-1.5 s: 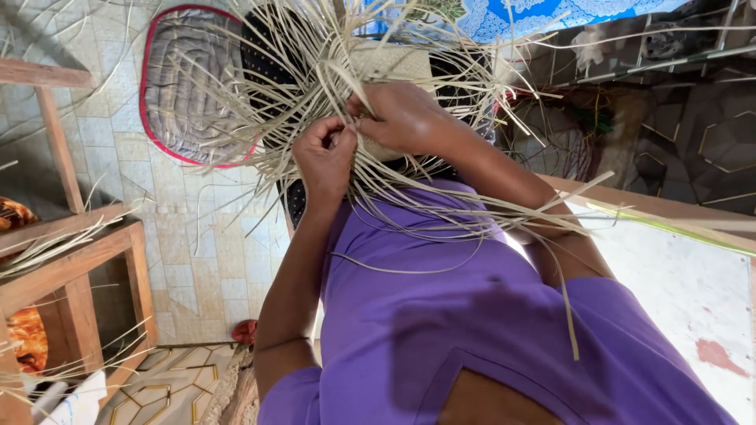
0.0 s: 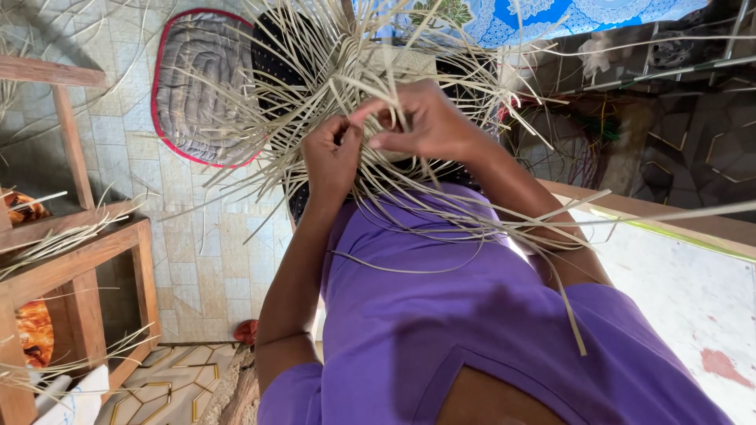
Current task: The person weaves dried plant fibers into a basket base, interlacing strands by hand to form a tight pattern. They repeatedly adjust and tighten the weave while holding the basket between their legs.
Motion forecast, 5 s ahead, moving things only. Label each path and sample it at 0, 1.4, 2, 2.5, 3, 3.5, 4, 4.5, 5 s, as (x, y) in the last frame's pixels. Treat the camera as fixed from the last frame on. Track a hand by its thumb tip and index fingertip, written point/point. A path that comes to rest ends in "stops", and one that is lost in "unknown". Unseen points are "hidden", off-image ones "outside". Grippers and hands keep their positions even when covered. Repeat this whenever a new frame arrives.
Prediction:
partly woven straw basket: (380, 89) (377, 98) (376, 99) (383, 103) (391, 108) (379, 108) (377, 98) stops
left hand: (355, 126)/(360, 135) (351, 113)/(358, 140) (363, 125)/(357, 120) (365, 131)/(366, 132) (374, 128)/(377, 141) (374, 123)/(367, 139) (245, 155)/(284, 197) (358, 126)/(352, 125) (346, 130)/(347, 134)
right hand: (367, 139)/(356, 123) (417, 136)/(406, 161) (374, 122)/(365, 115) (369, 128)/(376, 126) (292, 227)/(275, 233) (311, 271)/(291, 262) (361, 143)/(397, 146) (365, 159)/(389, 166) (362, 129)/(374, 147)

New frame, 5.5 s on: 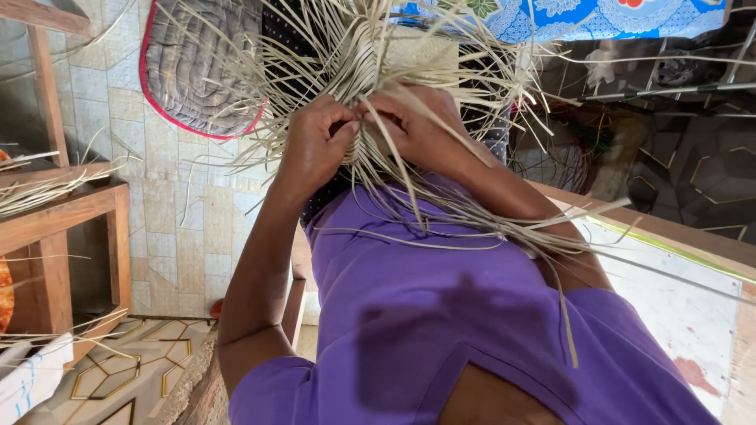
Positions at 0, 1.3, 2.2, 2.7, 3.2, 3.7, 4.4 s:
right hand: (367, 112)/(363, 117) (387, 152)/(393, 157) (346, 96)/(359, 102) (399, 121)/(404, 123) (360, 99)/(372, 118) (373, 105)/(381, 110) (371, 134)/(377, 139)

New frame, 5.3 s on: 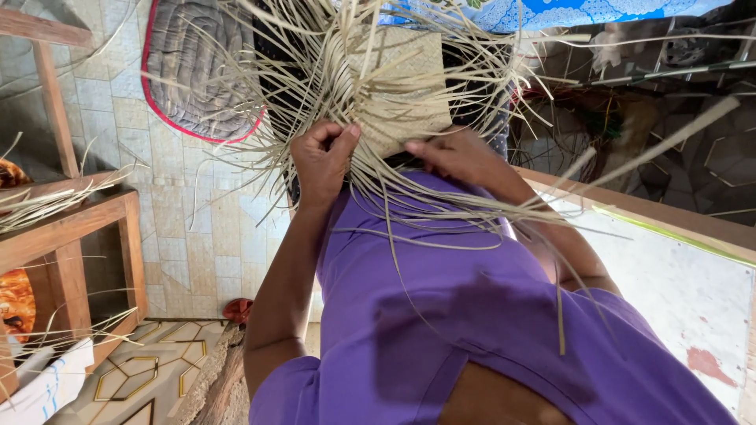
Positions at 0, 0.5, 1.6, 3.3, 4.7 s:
partly woven straw basket: (383, 90) (387, 93) (410, 86) (405, 91) (418, 105)
left hand: (355, 124)/(351, 143) (367, 136)/(356, 155) (383, 129)/(375, 144) (385, 128)/(357, 163) (375, 123)/(381, 121)
right hand: (410, 147)/(427, 172) (448, 48)/(409, 64) (432, 163)/(447, 73) unknown

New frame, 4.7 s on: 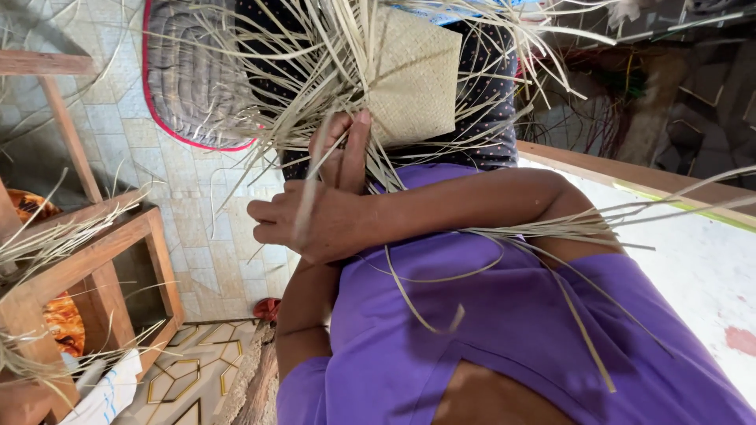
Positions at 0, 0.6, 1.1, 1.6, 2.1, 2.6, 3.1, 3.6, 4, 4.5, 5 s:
partly woven straw basket: (392, 80) (376, 75) (384, 68) (376, 72) (370, 77) (370, 77) (376, 79) (382, 81) (370, 74) stops
left hand: (348, 106)/(356, 103) (262, 144)/(299, 179) (346, 102)/(348, 109) (341, 112)/(344, 113) (334, 119)/(336, 128) (337, 125)/(337, 129) (351, 126)/(352, 128) (352, 125)/(357, 128) (351, 123)/(347, 132) (345, 123)/(348, 130) (345, 110)/(349, 119)
right hand: (272, 231)/(282, 234) (383, 103)/(392, 125) (361, 129)/(371, 146) (353, 120)/(364, 142) (340, 114)/(337, 108) (327, 134)/(334, 139) (350, 160)/(371, 172) (367, 141)/(374, 149) (326, 111)/(326, 117) (340, 104)/(342, 108) (363, 153)/(383, 157)

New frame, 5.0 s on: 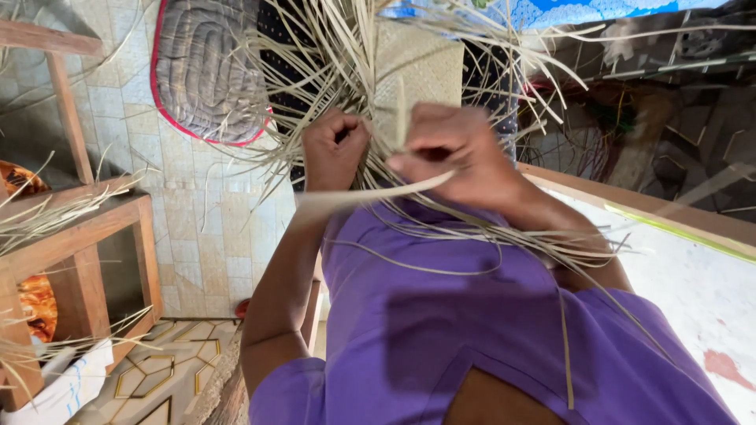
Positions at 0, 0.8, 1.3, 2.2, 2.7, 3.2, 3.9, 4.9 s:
partly woven straw basket: (396, 85) (398, 79) (392, 81) (389, 83) (379, 82) (371, 74) (387, 82) (411, 96)
left hand: (367, 120)/(369, 129) (368, 121)/(365, 133) (364, 122)/(365, 132) (364, 119)/(363, 131) (358, 111)/(354, 135) (352, 112)/(339, 103) (367, 109)/(369, 111) (363, 116)/(368, 145)
right hand: (387, 161)/(406, 167) (360, 94)/(370, 108) (376, 108)/(366, 96) (381, 143)/(407, 142) (482, 35)/(432, 63) (349, 112)/(352, 99) (345, 117)/(359, 118) (308, 251)/(286, 241)

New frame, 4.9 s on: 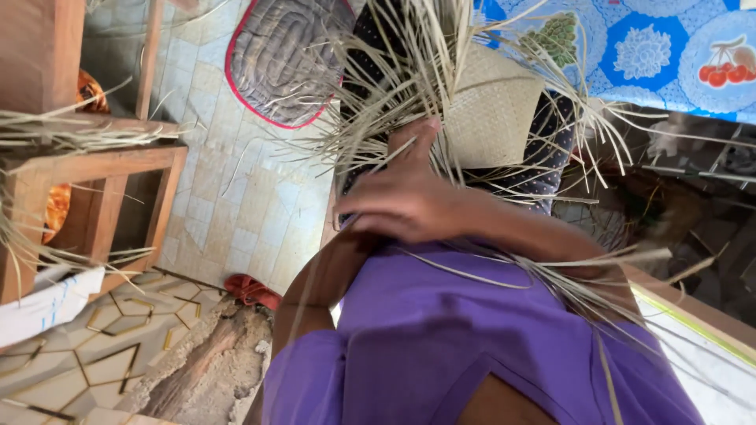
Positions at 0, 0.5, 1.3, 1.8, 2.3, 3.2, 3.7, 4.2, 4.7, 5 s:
partly woven straw basket: (472, 106) (452, 90) (460, 96) (459, 93) (458, 94) (457, 97) (456, 86) (451, 88) (450, 94) (452, 97)
left hand: (424, 117)/(421, 145) (375, 135)/(370, 145) (418, 118)/(419, 120) (413, 118)/(418, 117) (413, 134)/(418, 136) (421, 133)/(423, 138) (421, 129)/(420, 132) (418, 124)/(422, 133) (417, 126)/(414, 140) (419, 129)/(414, 141)
right hand: (355, 227)/(337, 214) (455, 114)/(465, 149) (429, 128)/(428, 146) (434, 116)/(434, 118) (406, 117)/(412, 128) (430, 155)/(437, 159) (413, 112)/(415, 117) (402, 91)/(412, 108) (456, 151)/(464, 161) (435, 142)/(438, 154)

